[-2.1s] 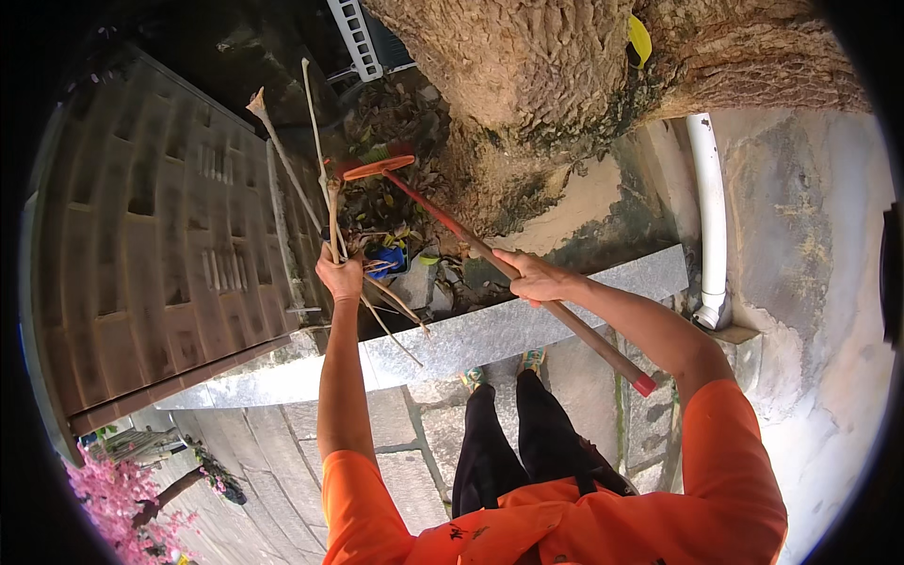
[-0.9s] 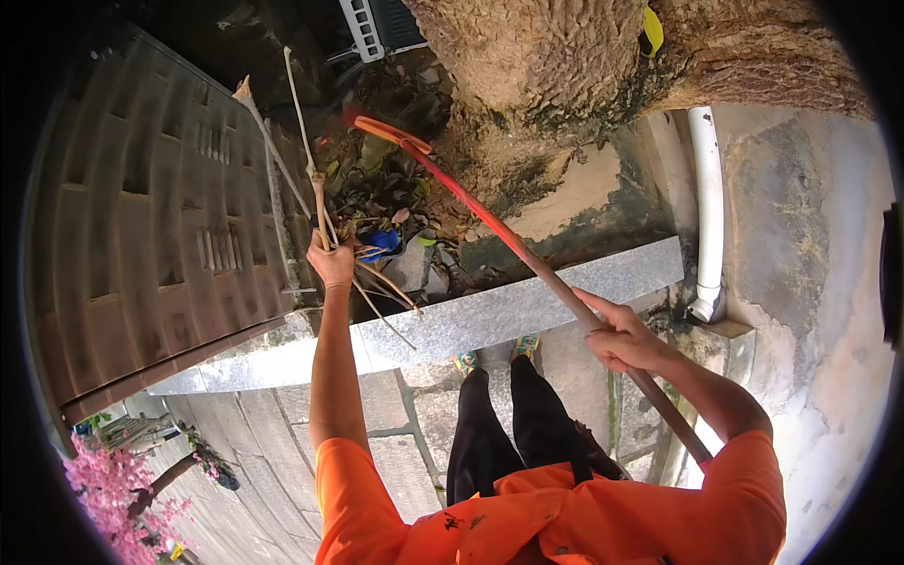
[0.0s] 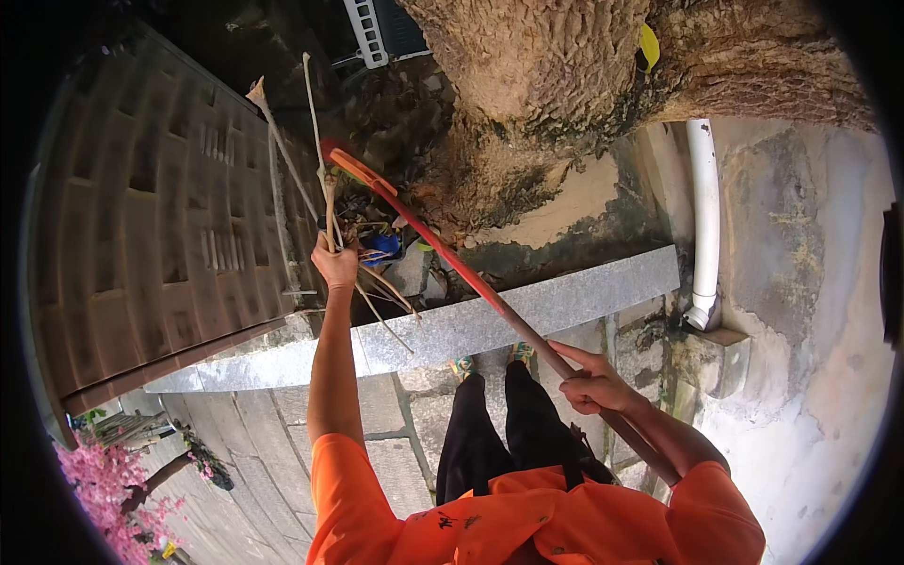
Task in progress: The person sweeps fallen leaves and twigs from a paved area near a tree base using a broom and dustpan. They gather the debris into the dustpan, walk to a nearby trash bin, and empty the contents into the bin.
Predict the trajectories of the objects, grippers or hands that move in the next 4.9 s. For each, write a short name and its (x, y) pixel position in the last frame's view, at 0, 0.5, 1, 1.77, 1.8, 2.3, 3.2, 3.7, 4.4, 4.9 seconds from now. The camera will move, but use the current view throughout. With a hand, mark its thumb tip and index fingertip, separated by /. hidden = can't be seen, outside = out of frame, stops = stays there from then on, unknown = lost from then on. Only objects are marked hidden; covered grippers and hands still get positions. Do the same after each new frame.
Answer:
orange broom with red and green bristles: (466, 274) (461, 260) (460, 274) (487, 228) (484, 225) (481, 209) (492, 312) (509, 356) (575, 427) (522, 514)
long-handled dustpan with blue cloth: (381, 249) (377, 249) (378, 247) (382, 251) (382, 249) (377, 250) (382, 252) (388, 282) (477, 479) outside
bundle of dry branches: (331, 223) (327, 227) (325, 222) (328, 223) (328, 221) (319, 226) (323, 227) (294, 285) (398, 478) outside
left hand: (351, 231)/(341, 226) (347, 234)/(336, 228) (348, 231)/(336, 231) (350, 233)/(341, 229) (351, 232)/(341, 228) (346, 235)/(333, 232) (352, 236)/(344, 229) (344, 298)/(326, 280) (437, 480)/(416, 473) outside
right hand: (566, 386)/(551, 342) (544, 334)/(524, 294) (516, 322)/(493, 281) (547, 285)/(527, 243) (538, 281)/(519, 240) (536, 262)/(515, 224) (549, 361)/(523, 322) (599, 446)/(580, 401) (702, 460)/(688, 433) (688, 503)/(662, 493)

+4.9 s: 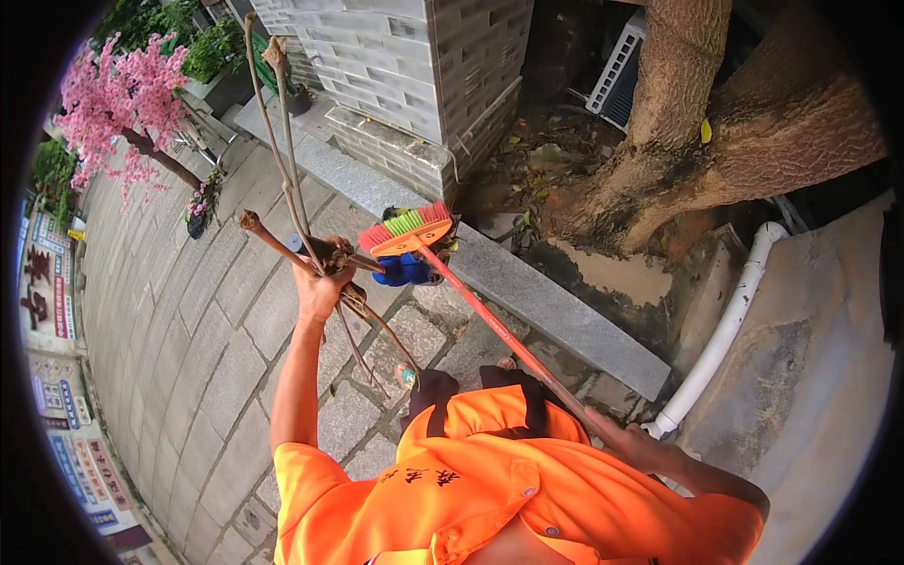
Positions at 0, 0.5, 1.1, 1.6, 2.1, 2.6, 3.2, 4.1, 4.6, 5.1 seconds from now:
orange broom with red and green bristles: (487, 318) (277, 305) (170, 287) (135, 280) (111, 267) (97, 259) (91, 239) (93, 197) (95, 181) (97, 168)
long-handled dustpan with blue cloth: (404, 268) (208, 302) (140, 319) (119, 315) (100, 298) (88, 279) (83, 253) (88, 206) (89, 190) (91, 176)
bundle of dry branches: (314, 258) (163, 331) (111, 361) (103, 346) (85, 322) (77, 295) (73, 263) (78, 214) (80, 197) (85, 181)
left hand: (353, 266)/(344, 246) (188, 325)/(179, 314) (125, 348)/(115, 345) (110, 333)/(105, 335) (92, 313)/(87, 314) (82, 289)/(79, 289) (78, 259)/(76, 258) (83, 212)/(81, 211) (85, 194)/(83, 194) (88, 179)/(87, 179)
right hand: (606, 450)/(595, 407) (408, 374)/(374, 336) (216, 241)/(205, 247) (154, 233)/(149, 243) (124, 234)/(121, 242) (104, 236)/(104, 241) (97, 224)/(97, 225) (97, 190)/(97, 190) (99, 173)/(99, 174) (100, 160)/(101, 161)

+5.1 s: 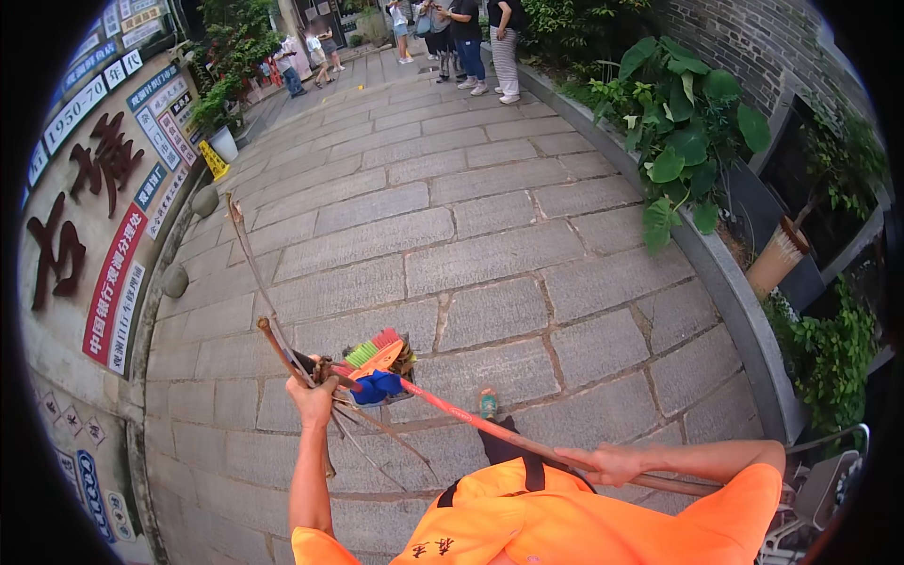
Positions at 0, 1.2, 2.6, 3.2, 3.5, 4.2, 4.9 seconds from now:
orange broom with red and green bristles: (477, 421) (396, 107) (383, 56) (380, 48) (380, 45) (388, 38) (402, 35)
long-handled dustpan with blue cloth: (376, 387) (359, 104) (367, 53) (368, 44) (370, 41) (382, 33) (401, 27)
bundle of dry branches: (299, 369) (333, 96) (356, 50) (358, 41) (360, 37) (376, 29) (400, 24)
left hand: (332, 377)/(320, 362) (344, 101)/(340, 95) (361, 52)/(360, 50) (362, 42)/(361, 41) (365, 39)/(364, 38) (379, 31)/(379, 30) (401, 26)/(402, 25)
right hand: (589, 476)/(560, 445) (437, 106)/(427, 105) (398, 53)/(396, 53) (391, 45)/(390, 46) (389, 42)/(389, 43) (391, 37)/(393, 37) (396, 34)/(400, 34)

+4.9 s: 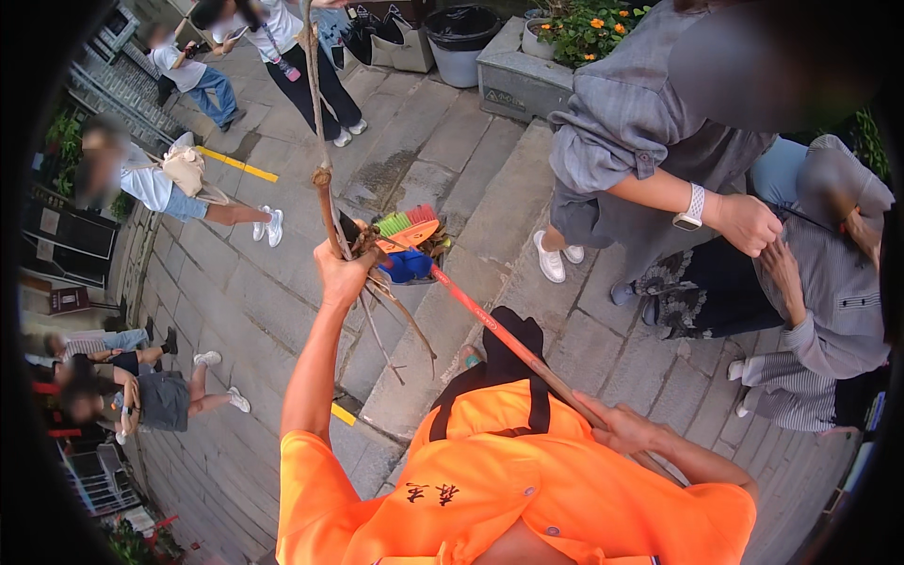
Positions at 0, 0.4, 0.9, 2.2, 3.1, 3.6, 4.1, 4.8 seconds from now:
orange broom with red and green bristles: (492, 323) (473, 227) (473, 111) (497, 23) (479, 27) (484, 10) (514, 10) (499, 13)
long-handled dustpan with blue cloth: (407, 266) (422, 186) (440, 94) (438, 54) (442, 36) (454, 42) (424, 32) (376, 68)
bundle of dry branches: (336, 234) (378, 108) (416, 3) outside outside outside outside outside
left hand: (372, 248)/(366, 231) (401, 131)/(400, 118) (432, 19)/(434, 12) (500, 4)/(500, 4) outside outside outside outside
right hand: (593, 433)/(578, 390) (540, 346)/(534, 303) (502, 195)/(503, 163) (501, 37)/(505, 36) (519, 53)/(519, 51) (531, 32)/(521, 21) (552, 34)/(543, 24) (534, 26)/(528, 22)

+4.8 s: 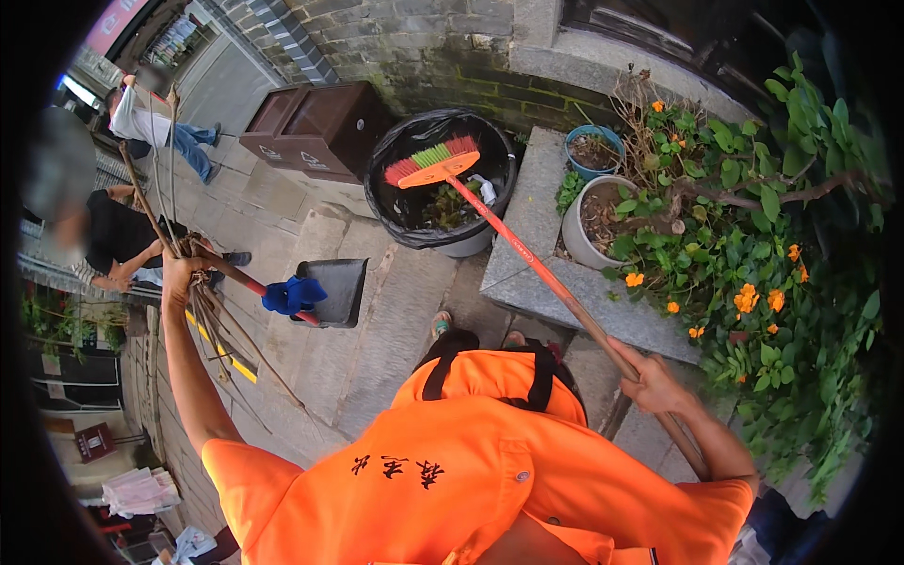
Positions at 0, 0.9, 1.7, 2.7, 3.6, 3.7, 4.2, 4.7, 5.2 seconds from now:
orange broom with red and green bristles: (537, 266) (462, 214) (471, 223) (536, 247) (521, 266) (526, 258) (527, 265) (519, 271) (517, 286)
long-handled dustpan with blue cloth: (314, 292) (368, 282) (371, 288) (374, 252) stops
bundle of dry branches: (181, 261) (319, 278) (306, 301) (347, 131) (442, 174) (434, 176) (435, 183) (446, 202) (444, 183)
left hand: (204, 262)/(204, 247) (331, 286)/(330, 277) (306, 320)/(308, 314) (376, 164)/(375, 162) (453, 239)/(452, 237) (431, 237)/(431, 237) (416, 234)/(416, 232) (434, 253)/(426, 245) (449, 194)/(461, 184)
right hand: (630, 382)/(616, 337) (503, 241)/(495, 220) (532, 300)/(535, 268) (555, 469)/(574, 427) (560, 462)/(590, 426) (568, 461)/(595, 423) (574, 457)/(595, 421) (567, 360)/(580, 343) (571, 359)/(582, 350)

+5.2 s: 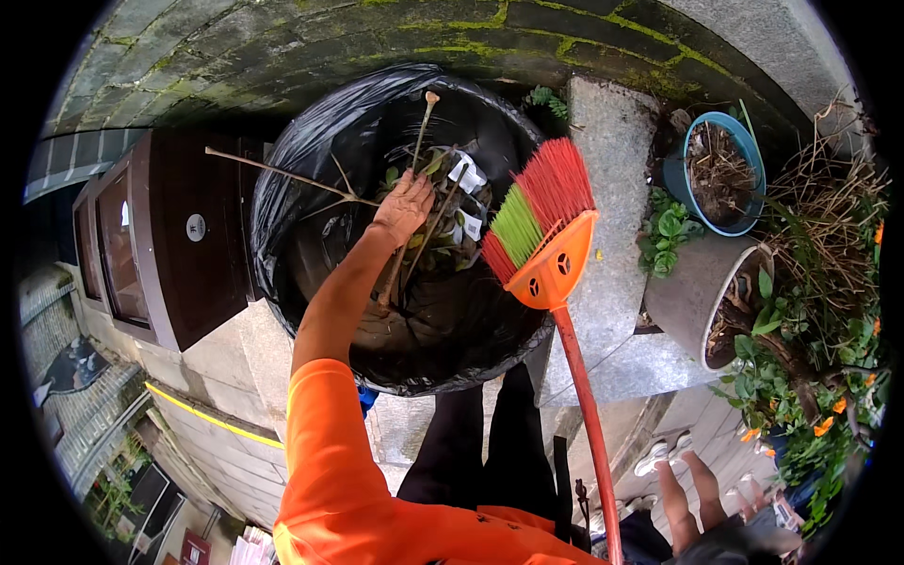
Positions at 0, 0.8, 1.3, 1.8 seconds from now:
orange broom with red and green bristles: (575, 360) (557, 358) (545, 367) (566, 359)
bundle of dry branches: (403, 212) (370, 251) (433, 249) (429, 242)
left hand: (416, 220)/(430, 193) (331, 266)/(338, 256) (416, 254)/(424, 248) (379, 301)/(381, 291)
right hand: (668, 503)/(676, 480) (647, 502)/(652, 487) (626, 543)/(629, 533) outside/(613, 560)

